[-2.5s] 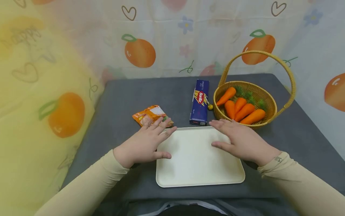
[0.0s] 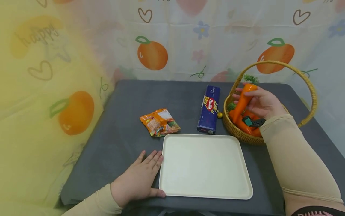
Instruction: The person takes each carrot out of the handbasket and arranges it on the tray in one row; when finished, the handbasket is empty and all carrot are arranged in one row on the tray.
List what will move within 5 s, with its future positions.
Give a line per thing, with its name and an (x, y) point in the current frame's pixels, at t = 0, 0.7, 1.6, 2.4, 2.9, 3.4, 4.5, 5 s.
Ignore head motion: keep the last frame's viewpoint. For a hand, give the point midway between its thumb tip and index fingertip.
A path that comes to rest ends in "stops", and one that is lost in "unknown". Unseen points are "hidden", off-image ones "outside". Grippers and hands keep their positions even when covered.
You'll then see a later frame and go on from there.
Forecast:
orange carrot with green top: (243, 101) (205, 136) (168, 160) stops
orange carrot with green top: (241, 123) (241, 123) (241, 123) (241, 123) (241, 123) (241, 123) (235, 118) (238, 115)
right hand: (237, 87) (197, 123) (175, 149) (193, 131) (243, 87) (249, 95) (227, 110) (224, 112)

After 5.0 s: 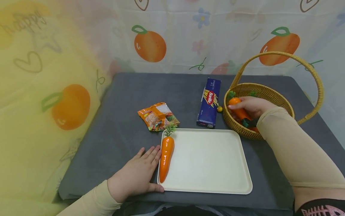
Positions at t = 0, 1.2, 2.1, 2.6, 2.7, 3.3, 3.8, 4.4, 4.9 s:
orange carrot with green top: (239, 110) (235, 115) (185, 157) (177, 158) stops
right hand: (224, 107) (222, 101) (181, 140) (180, 144) (180, 145) (188, 138) (225, 103) (266, 92) (261, 98)

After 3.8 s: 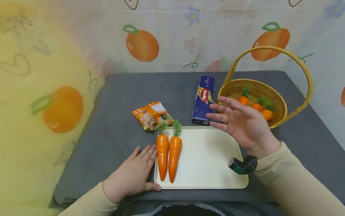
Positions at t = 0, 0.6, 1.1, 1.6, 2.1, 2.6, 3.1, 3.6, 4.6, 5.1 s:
orange carrot with green top: (243, 101) (243, 101) (243, 101) (236, 105) (230, 102) (228, 99) (233, 94) (234, 94) (205, 144) (192, 156)
right hand: (218, 99) (258, 87) (254, 94) (246, 95) (234, 94) (223, 92) (226, 84) (225, 83) (197, 127) (192, 139)

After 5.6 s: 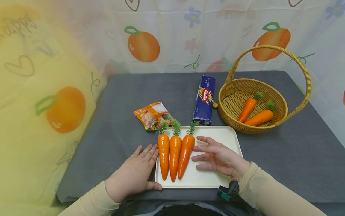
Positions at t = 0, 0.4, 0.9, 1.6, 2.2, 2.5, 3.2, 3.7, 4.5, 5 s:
orange carrot with green top: (248, 109) (248, 109) (248, 109) (248, 109) (234, 105) (228, 104) (233, 98) (240, 94) (215, 143) (208, 155)
right hand: (194, 141) (199, 134) (245, 88) (268, 95) (246, 93) (236, 93) (224, 90) (232, 82) (207, 127) (202, 139)

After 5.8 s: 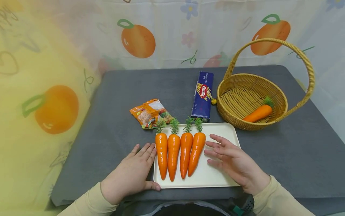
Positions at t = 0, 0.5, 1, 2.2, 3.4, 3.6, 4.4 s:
orange carrot with green top: (259, 113) (259, 113) (259, 113) (237, 100) (241, 85) (245, 86) (229, 138)
right hand: (208, 139) (251, 99) (279, 99) (244, 87) (239, 72) (244, 73) (222, 116)

